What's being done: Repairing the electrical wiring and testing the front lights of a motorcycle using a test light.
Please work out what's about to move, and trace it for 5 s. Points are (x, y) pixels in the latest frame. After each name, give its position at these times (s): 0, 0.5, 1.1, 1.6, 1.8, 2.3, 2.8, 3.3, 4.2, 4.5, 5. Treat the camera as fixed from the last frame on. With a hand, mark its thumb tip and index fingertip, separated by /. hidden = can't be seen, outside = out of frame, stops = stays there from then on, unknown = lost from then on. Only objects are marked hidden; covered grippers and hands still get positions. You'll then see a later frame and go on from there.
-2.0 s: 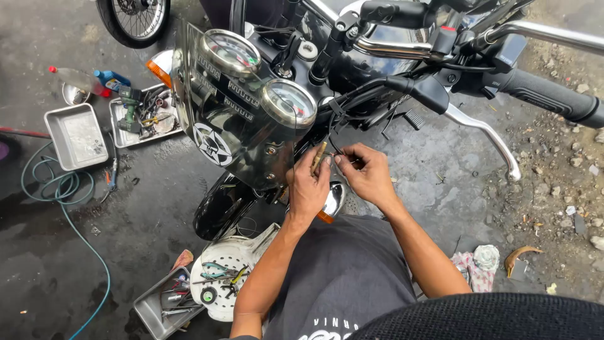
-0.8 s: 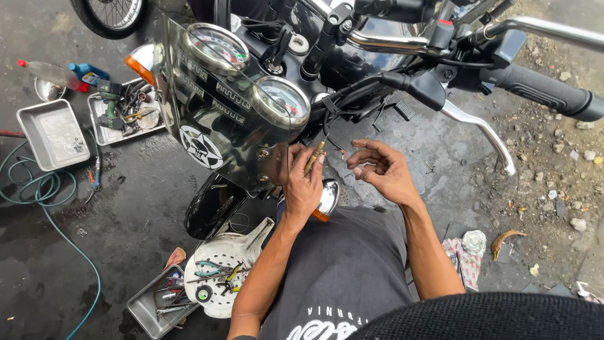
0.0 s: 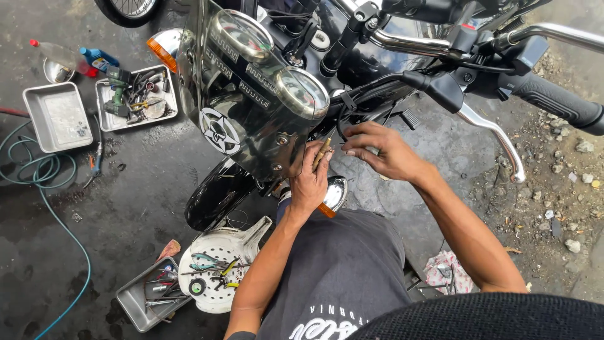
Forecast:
brass test light probe: (321, 154) (323, 154) (328, 153) (327, 153) (327, 154) (324, 151) (328, 153) (327, 158) (332, 176) (331, 171) (336, 171)
left hand: (328, 150)/(328, 148) (330, 150)/(330, 149) (329, 152)/(332, 148) (328, 151)/(331, 152) (327, 151)/(332, 150) (327, 148)/(329, 147) (329, 149)/(332, 149) (333, 151)/(334, 143) (341, 176)/(341, 164) (336, 170)/(337, 156) (337, 167)/(339, 162)
right hand: (348, 150)/(343, 149) (333, 153)/(334, 146) (337, 152)/(333, 149) (337, 148)/(337, 153) (336, 145)/(336, 149) (340, 150)/(336, 146) (337, 144)/(337, 143) (346, 158)/(347, 134) (345, 159)/(345, 157) (346, 159)/(344, 159) (355, 152)/(360, 165)

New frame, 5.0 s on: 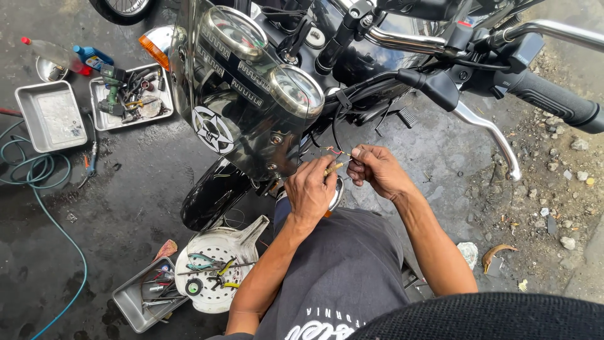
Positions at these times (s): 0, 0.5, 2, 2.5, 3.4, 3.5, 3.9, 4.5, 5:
brass test light probe: (332, 169) (317, 177) (330, 162) (330, 162) (327, 168) (328, 168) (334, 177) stops
left hand: (333, 165)/(335, 161) (325, 175)/(322, 160) (326, 170)/(334, 151) (326, 169)/(335, 150) (327, 169)/(337, 155) (328, 169)/(337, 154) (335, 177)/(343, 163) (334, 177)/(348, 160) (332, 181)/(346, 159)
right hand: (351, 151)/(357, 163) (366, 154)/(356, 165) (499, 57)/(521, 44) (499, 57)/(517, 44) (501, 61)/(548, 35) (499, 60)/(545, 35) (502, 62)/(543, 41) (501, 61)/(544, 42) (505, 63)/(542, 38)

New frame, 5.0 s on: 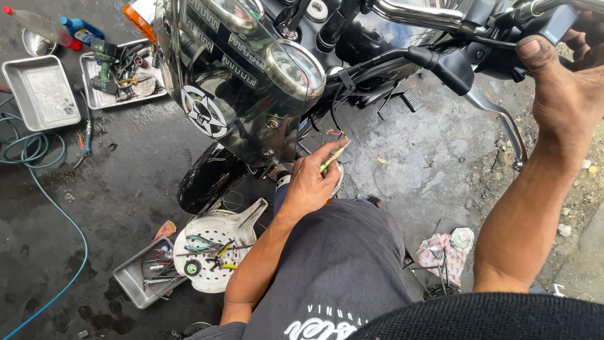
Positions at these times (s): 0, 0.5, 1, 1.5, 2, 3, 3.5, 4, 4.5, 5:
brass test light probe: (333, 158) (330, 158) (317, 154) (320, 143) (314, 142) (312, 143) (316, 142) (316, 141) (315, 140) (309, 143)
black cable with red and yellow wire ends: (336, 123) (336, 123) (336, 123) (338, 112) (343, 112) (332, 113) stops
left hand: (331, 165)/(346, 142) (328, 165)/(343, 142) (322, 144)/(324, 129) (329, 135)/(333, 130) (321, 134)/(328, 130) (320, 133)/(326, 128) (320, 133)/(326, 132) (320, 132)/(326, 128) (320, 131)/(323, 120) (319, 133)/(315, 129)
right hand: (527, 37)/(572, 9) (524, 36)/(564, 10) (358, 141)/(365, 123) (340, 129)/(340, 123) (355, 127)/(368, 105) (333, 134)/(329, 130) (331, 132)/(330, 140) (328, 131)/(328, 126) (326, 130)/(328, 129) (323, 131)/(324, 131)

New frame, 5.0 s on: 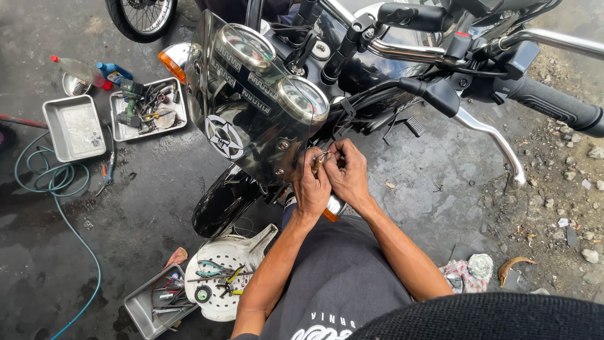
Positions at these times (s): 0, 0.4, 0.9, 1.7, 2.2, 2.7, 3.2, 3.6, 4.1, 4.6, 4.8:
left hand: (326, 155)/(322, 151) (321, 156)/(320, 153) (323, 152)/(320, 147) (326, 153)/(322, 147) (323, 155)/(322, 149) (314, 149)/(316, 141) (324, 151)/(327, 141) stops
right hand: (330, 153)/(331, 153) (334, 155)/(333, 152) (331, 157)/(333, 145) (332, 158)/(335, 154) (336, 168)/(339, 174) (355, 177)/(357, 181) (347, 149)/(358, 148) (341, 152)/(345, 158) (339, 163)/(338, 159) (337, 155)/(337, 159) (336, 161)/(339, 161)

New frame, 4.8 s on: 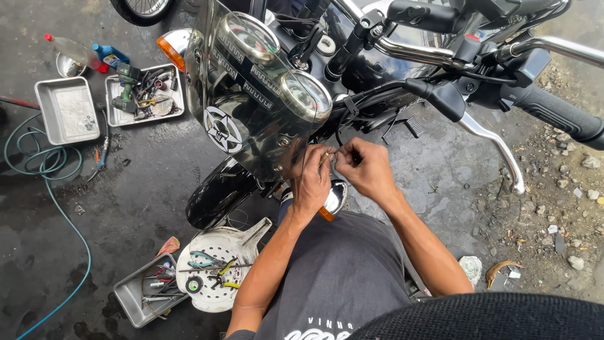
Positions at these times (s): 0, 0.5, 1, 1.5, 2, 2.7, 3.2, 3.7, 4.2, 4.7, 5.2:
right hand: (335, 160)/(338, 160) (345, 160)/(345, 155) (346, 154)/(342, 153) (337, 153)/(339, 158) (347, 158)/(343, 158) (343, 153)/(339, 159) (337, 157)/(335, 158) (337, 153)/(335, 153) (336, 154)/(335, 146) (350, 142)/(352, 136) (339, 149)/(344, 144)

